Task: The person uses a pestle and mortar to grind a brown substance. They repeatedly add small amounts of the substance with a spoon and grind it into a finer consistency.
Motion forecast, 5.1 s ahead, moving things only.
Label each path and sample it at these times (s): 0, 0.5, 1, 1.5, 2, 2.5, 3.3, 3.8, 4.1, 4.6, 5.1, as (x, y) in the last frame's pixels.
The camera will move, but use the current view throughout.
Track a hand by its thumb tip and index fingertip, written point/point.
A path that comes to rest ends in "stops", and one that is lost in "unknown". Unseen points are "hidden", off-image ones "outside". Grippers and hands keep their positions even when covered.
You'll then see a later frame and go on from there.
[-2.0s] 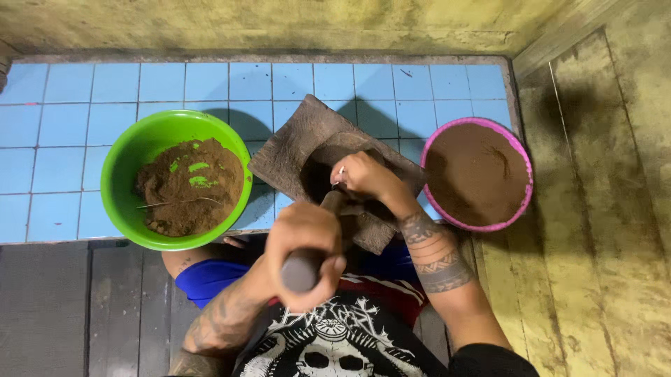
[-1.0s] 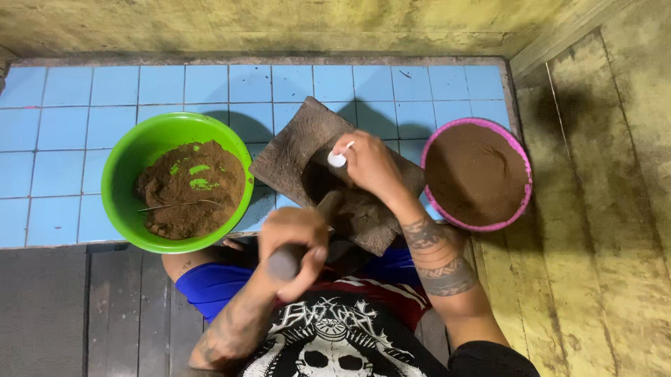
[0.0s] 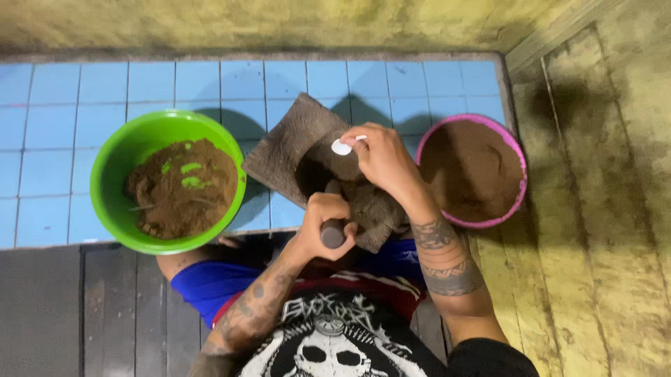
dark brown pestle: (333, 206) (316, 235) (315, 226) (320, 207) (310, 237) (322, 207) (322, 207) (328, 205) (322, 214) (331, 203) (321, 226)
small white plastic spoon: (348, 143) (342, 161) (339, 173) (354, 152) (339, 178) (340, 156) (344, 176) (351, 167) (341, 182) (346, 167) (339, 184)
left hand: (353, 227)/(339, 234) (340, 264)/(326, 281) (338, 257)/(321, 271) (337, 220)/(323, 234) (330, 277)/(311, 292) (341, 219)/(330, 233) (341, 221)/(328, 235) (347, 226)/(336, 236) (341, 232)/(329, 246) (352, 229)/(340, 237) (344, 258)/(324, 273)
right hand: (347, 139)/(341, 143) (345, 157)/(336, 161) (338, 169)/(327, 172) (353, 147)/(350, 147) (334, 176)/(326, 180) (340, 153)/(335, 156) (356, 188)/(350, 185) (354, 168)/(349, 168) (351, 192)/(342, 188) (346, 170)/(345, 169) (341, 183)/(346, 194)

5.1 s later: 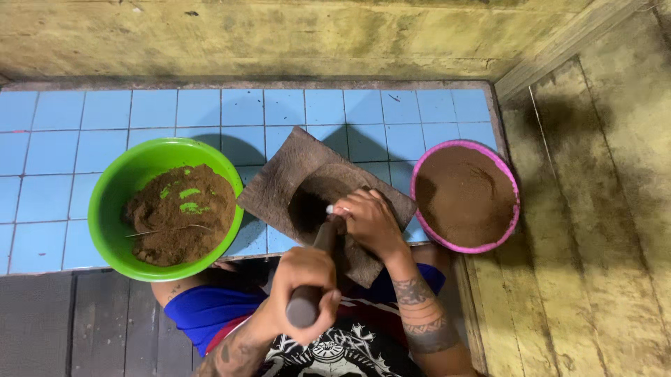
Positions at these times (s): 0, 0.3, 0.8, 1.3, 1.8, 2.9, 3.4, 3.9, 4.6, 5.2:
dark brown pestle: (319, 259) (323, 229) (314, 255) (320, 243) (324, 231) (321, 254) (324, 236) (318, 285) (318, 264) (322, 241)
small white plastic spoon: (335, 210) (341, 198) (341, 198) (337, 203) (353, 187) (333, 209) (345, 192) (343, 197) (338, 207) (340, 201)
left hand: (341, 292)/(321, 307) (341, 246)/(327, 261) (336, 290)/(315, 303) (340, 261)/(330, 274) (343, 253)/(330, 265) (338, 280)/(323, 293) (342, 256)/(331, 267) (338, 329)/(317, 343) (335, 310)/(319, 319) (342, 259)/(327, 273)
right hand: (338, 209)/(343, 219) (343, 198)/(342, 201) (347, 195)/(340, 203) (348, 216)/(337, 212) (360, 194)/(350, 195) (347, 218)/(329, 211) (350, 201)/(341, 200) (347, 195)/(339, 200) (341, 203)/(333, 213) (346, 207)/(335, 207)

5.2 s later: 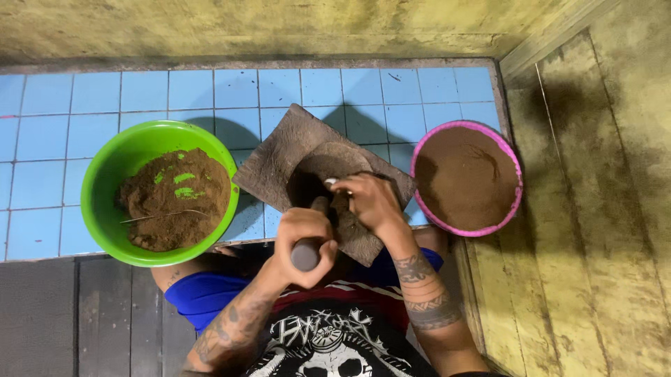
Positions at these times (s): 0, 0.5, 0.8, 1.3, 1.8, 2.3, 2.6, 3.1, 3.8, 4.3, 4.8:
dark brown pestle: (315, 223) (322, 216) (316, 229) (316, 213) (292, 246) (316, 223) (306, 243) (304, 226) (306, 215) (313, 212) (296, 235)
small white plastic spoon: (337, 183) (336, 174) (329, 195) (346, 170) (343, 171) (331, 192) (352, 168) (336, 185) (335, 174) (343, 167) (332, 183)
left hand: (336, 241)/(320, 255) (338, 241)/(330, 250) (336, 257)/(325, 269) (333, 228)/(321, 241) (299, 320)/(287, 327) (333, 251)/(323, 264) (330, 289)/(316, 303) (323, 250)/(309, 264) (324, 232)/(313, 245) (331, 236)/(318, 248) (312, 268)/(300, 285)
right hand: (342, 190)/(331, 189) (356, 186)/(334, 179) (345, 207)/(326, 197) (350, 179)/(340, 180) (363, 184)/(341, 172) (342, 197)/(326, 195) (358, 173)/(347, 179) (340, 191)/(336, 191) (352, 186)/(329, 180) (349, 173)/(339, 169) (345, 181)/(334, 193)

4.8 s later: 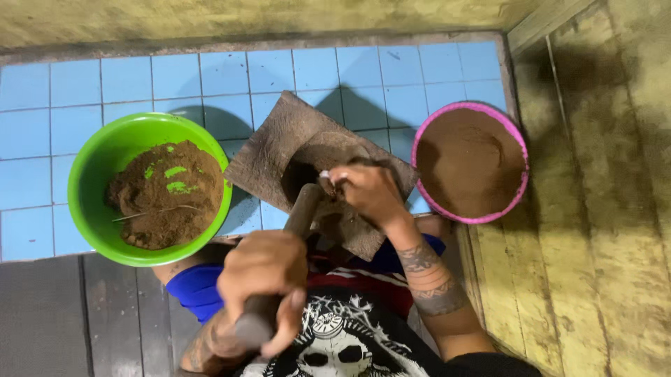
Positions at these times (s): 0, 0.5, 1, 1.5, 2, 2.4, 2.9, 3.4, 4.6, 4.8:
dark brown pestle: (286, 251) (322, 218) (313, 218) (298, 241) (324, 218) (305, 261) (316, 231) (323, 212) (321, 218) (314, 229)
small white plastic spoon: (328, 176) (339, 165) (347, 155) (328, 181) (326, 167) (333, 157) (335, 152) (351, 151) (338, 141) (348, 157)
left hand: (304, 290)/(293, 304) (343, 246)/(332, 254) (331, 247)/(320, 254) (309, 282)/(294, 293) (346, 248)/(336, 255) (328, 313)/(316, 319) (338, 256)/(327, 266) (339, 230)/(329, 240) (340, 244)/(329, 250) (336, 251)/(324, 260)
right hand: (342, 174)/(331, 187) (350, 176)/(333, 172) (355, 156)/(345, 156) (342, 181)/(328, 185) (349, 169)/(321, 176) (338, 154)/(327, 157) (344, 152)/(332, 156) (353, 150)/(349, 151) (354, 139)/(333, 143) (358, 153)/(345, 160)

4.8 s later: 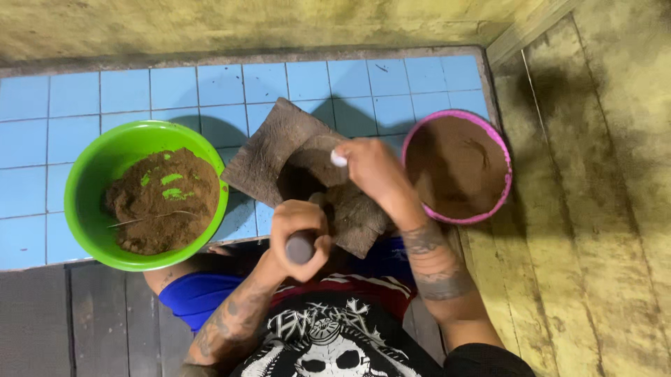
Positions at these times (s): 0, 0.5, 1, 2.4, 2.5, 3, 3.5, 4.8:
dark brown pestle: (308, 220) (318, 209) (293, 241) (300, 228) (310, 214) (281, 227) (304, 222) (306, 210)
small white plastic spoon: (340, 158) (332, 141) (323, 174) (345, 157) (345, 164) (329, 175) (321, 163) (333, 157)
left hand: (330, 240)/(319, 250) (339, 231)/(330, 235) (315, 284)/(300, 293) (318, 266)/(308, 277) (329, 238)/(315, 244) (293, 267)/(275, 280) (321, 242)/(311, 254) (322, 228)/(311, 240)
right hand: (349, 153)/(337, 161) (338, 140)/(332, 140) (330, 174)/(321, 180) (352, 157)/(345, 160) (345, 163)/(344, 165) (347, 175)/(331, 171) (333, 161)/(319, 164) (338, 157)/(331, 158)

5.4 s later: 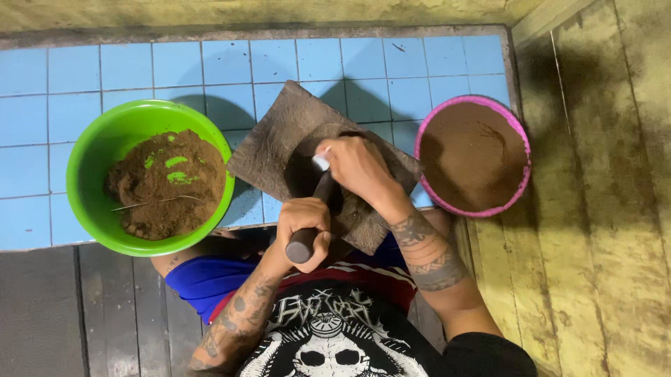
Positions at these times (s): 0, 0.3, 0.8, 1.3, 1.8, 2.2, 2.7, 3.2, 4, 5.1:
dark brown pestle: (315, 210) (316, 209) (316, 207) (315, 204) (287, 172) (293, 182) (297, 188) (310, 204) (308, 207) (322, 205)
small white plastic spoon: (323, 158) (326, 155) (328, 153) (358, 161) (354, 186) (359, 166) (342, 162) (329, 162) (333, 150) (337, 154)
left hand: (332, 233)/(319, 245) (331, 232)/(319, 244) (334, 230)/(321, 241) (329, 228)/(317, 238) (282, 166)/(275, 181) (291, 182)/(288, 197) (293, 196)/(288, 211) (324, 221)/(315, 236) (322, 224)/(315, 238) (344, 226)/(330, 236)
right hand: (325, 152)/(319, 158) (327, 147)/(325, 147) (334, 149)/(338, 154) (357, 152)/(366, 167) (354, 178)/(360, 189) (358, 160)/(366, 166) (354, 165)/(344, 170) (343, 165)/(327, 164) (343, 154)/(328, 154) (338, 147)/(340, 147)

